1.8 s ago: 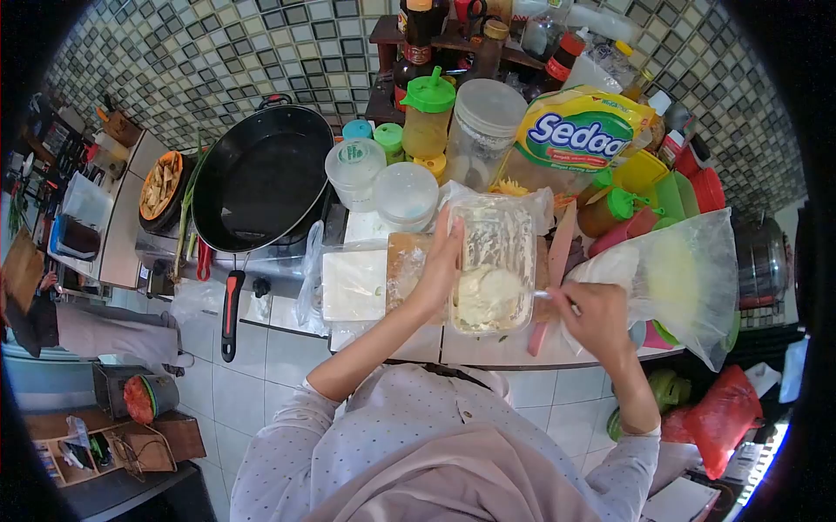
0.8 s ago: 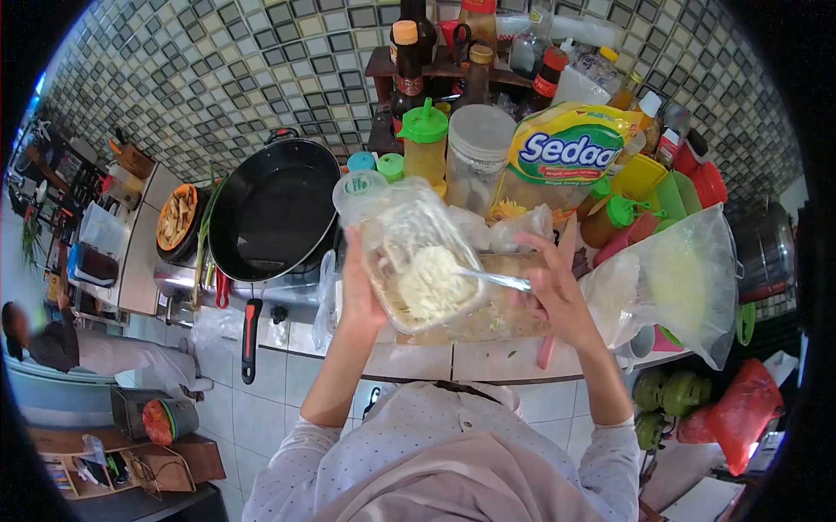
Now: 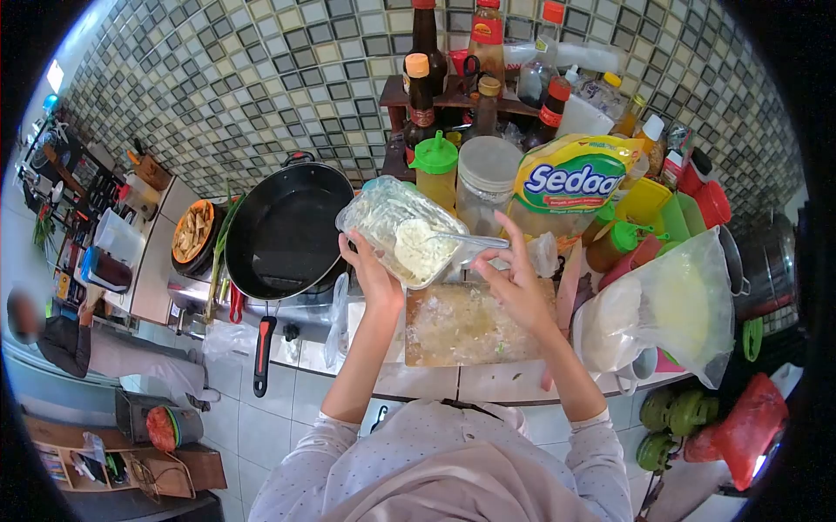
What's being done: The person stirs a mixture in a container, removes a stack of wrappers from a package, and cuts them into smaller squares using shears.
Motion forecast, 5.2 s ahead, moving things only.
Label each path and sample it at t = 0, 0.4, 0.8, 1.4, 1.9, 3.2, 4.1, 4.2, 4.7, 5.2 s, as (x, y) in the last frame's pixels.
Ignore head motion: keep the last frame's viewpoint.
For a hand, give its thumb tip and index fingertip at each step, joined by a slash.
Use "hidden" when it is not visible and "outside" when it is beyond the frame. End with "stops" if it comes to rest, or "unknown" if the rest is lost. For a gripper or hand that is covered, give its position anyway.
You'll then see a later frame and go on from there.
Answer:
left hand: (349, 232)/(348, 231) (313, 283)/(313, 272) (368, 372)/(357, 340) (348, 354)/(348, 349) (335, 326)/(336, 322) (366, 391)/(365, 374) (363, 385)/(364, 367) (361, 385)/(359, 369) (356, 386)/(355, 375) (349, 380)/(347, 371)
right hand: (479, 266)/(497, 219) (499, 320)/(530, 272) (405, 411)/(404, 395) (395, 389)/(393, 376) (400, 381)/(403, 377) (403, 385)/(410, 384) (401, 387)/(411, 381) (388, 387)/(400, 378) (369, 380)/(372, 373) (365, 381)/(367, 376)

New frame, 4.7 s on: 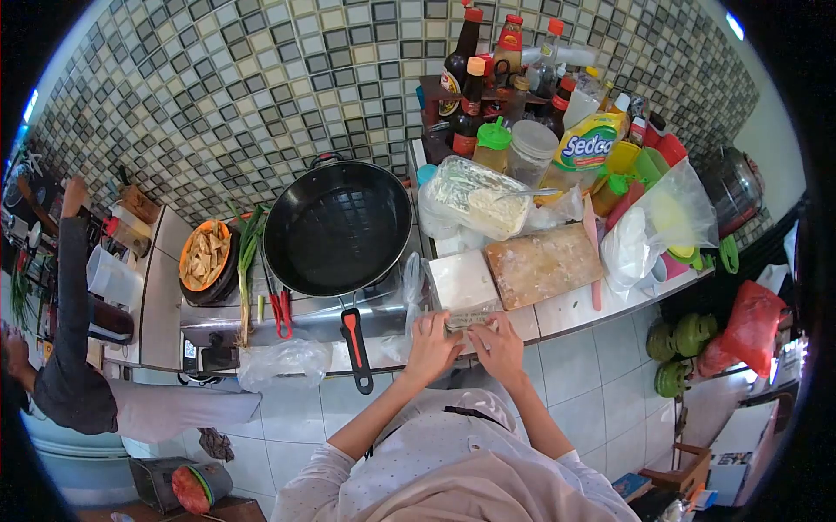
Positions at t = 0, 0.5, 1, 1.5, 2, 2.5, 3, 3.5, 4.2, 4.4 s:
stack of square wrappers: hidden hidden hidden hidden hidden hidden hidden (487, 336) (551, 270) (546, 267)
left hand: (463, 348)/(459, 338) (457, 343)/(450, 336) (446, 351)/(443, 343) (449, 327)/(446, 318) (449, 329)/(448, 324) (448, 322)/(444, 316) (455, 314)/(451, 308) (434, 309)/(443, 317) (543, 265)/(540, 252) (539, 271)/(526, 258)
right hand: (476, 335)/(477, 329) (471, 338)/(472, 333) (476, 333)/(474, 322) (477, 332)/(478, 331) (468, 332)/(467, 321) (476, 324)/(472, 319) (484, 337)/(476, 328) (521, 324)/(524, 314) (589, 269)/(581, 251) (587, 253)/(583, 238)

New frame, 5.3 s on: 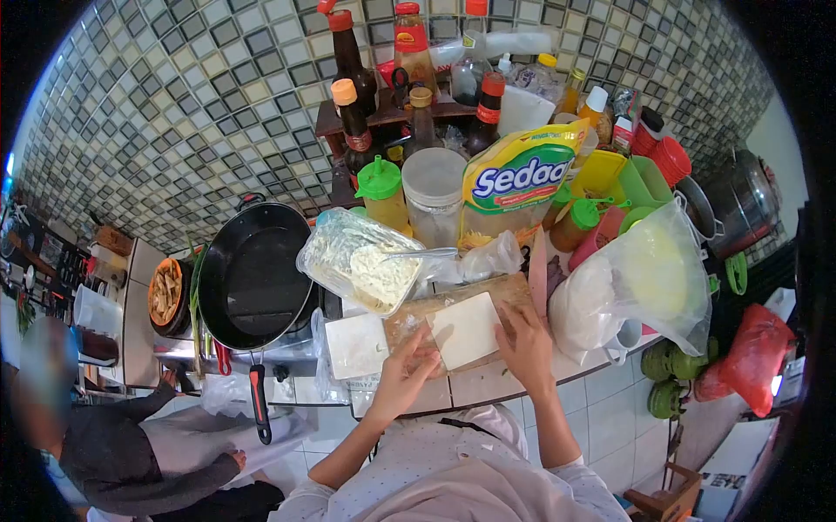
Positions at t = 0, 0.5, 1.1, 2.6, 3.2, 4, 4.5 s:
pink kitchen knife: (538, 287) (538, 287) (544, 328) (484, 354) (483, 352) (490, 308) (494, 326)
left hand: (437, 357)/(426, 327) (482, 358)/(489, 333) (478, 371)/(484, 332) (455, 376)/(458, 350) (452, 377)/(457, 352) (322, 423)/(323, 421) (275, 436)/(278, 439)
right hand: (504, 327)/(508, 304) (543, 355)/(551, 331) (537, 395)/(541, 395) (504, 415)/(512, 392) (502, 411)/(508, 386) (510, 348)/(516, 332) (302, 432)/(303, 429)

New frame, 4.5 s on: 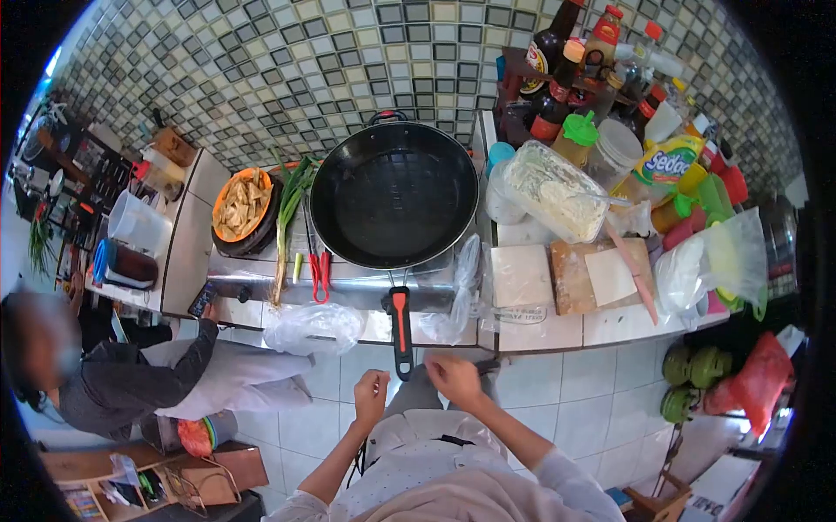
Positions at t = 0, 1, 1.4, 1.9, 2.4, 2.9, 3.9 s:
left hand: (388, 376)/(388, 380) (363, 390)/(362, 389) (340, 372)/(349, 370) (346, 320)/(355, 315) (360, 267)/(367, 268) (347, 270)/(356, 272) (420, 375)/(421, 375)
right hand: (431, 369)/(435, 365) (398, 313)/(396, 309) (394, 312)/(397, 304) (383, 326)/(396, 327) (385, 309)/(394, 307) (386, 311)/(394, 306) (556, 382)/(553, 377)

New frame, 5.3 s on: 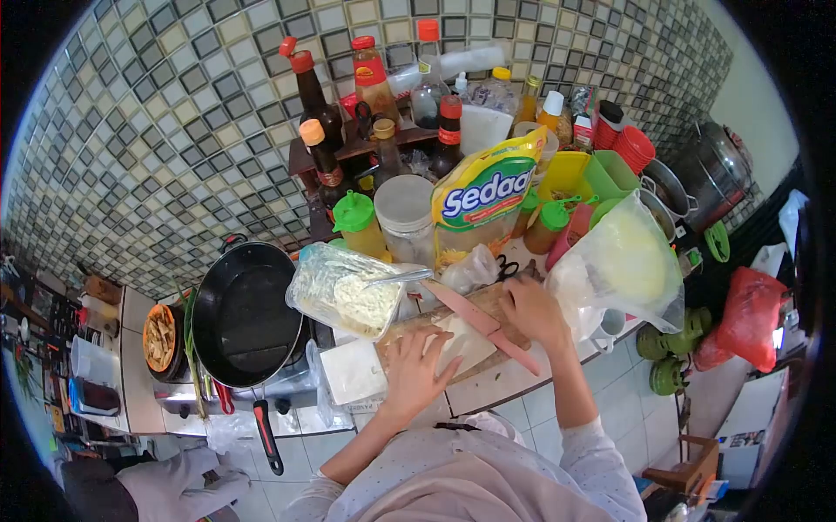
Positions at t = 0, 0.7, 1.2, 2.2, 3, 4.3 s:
pink kitchen knife: (483, 326) (548, 343) (542, 331) (519, 304) stops
black-handled shears: (503, 270) (503, 270) (507, 284) (517, 319) (523, 383) (497, 332)
left hand: (455, 360)/(449, 338) (509, 326)/(506, 315) (513, 276)/(510, 274) (516, 357)/(515, 342) (521, 429)/(523, 415) (433, 376)/(423, 362)
right hand: (507, 301)/(511, 292) (566, 391)/(565, 372) (546, 378)/(546, 366) (534, 360)/(536, 343) (523, 409)/(527, 386) (496, 347)/(505, 330)

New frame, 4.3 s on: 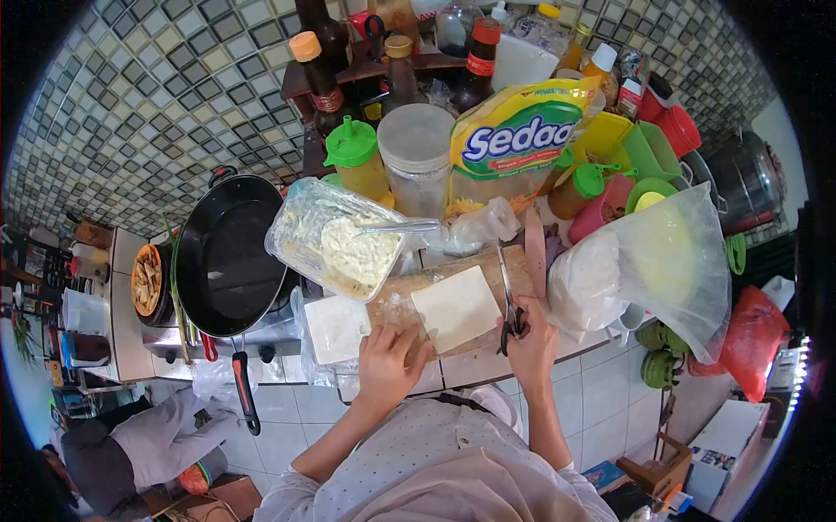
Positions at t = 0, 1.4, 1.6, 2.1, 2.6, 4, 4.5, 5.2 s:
stack of square wrappers: (457, 309) (481, 352) (478, 350) (474, 342) (460, 340) (443, 324) (443, 328) (443, 348)
black-handled shears: (508, 305) (531, 343) (525, 342) (526, 345) (524, 342) (522, 376) (499, 400) (486, 416)
left hand: (428, 347)/(418, 330) (453, 378)/(461, 385) (451, 372)/(457, 383) (448, 360)/(450, 358) (436, 340)/(437, 322) (428, 337)/(423, 315) (430, 341)/(424, 323) (421, 378)/(422, 358)
right hand: (504, 323)/(518, 305) (515, 363)/(529, 346) (511, 362)/(526, 345) (505, 358)/(520, 342) (495, 359)/(512, 342) (499, 399)/(511, 373) (489, 432)/(497, 407) (476, 444)/(481, 425)

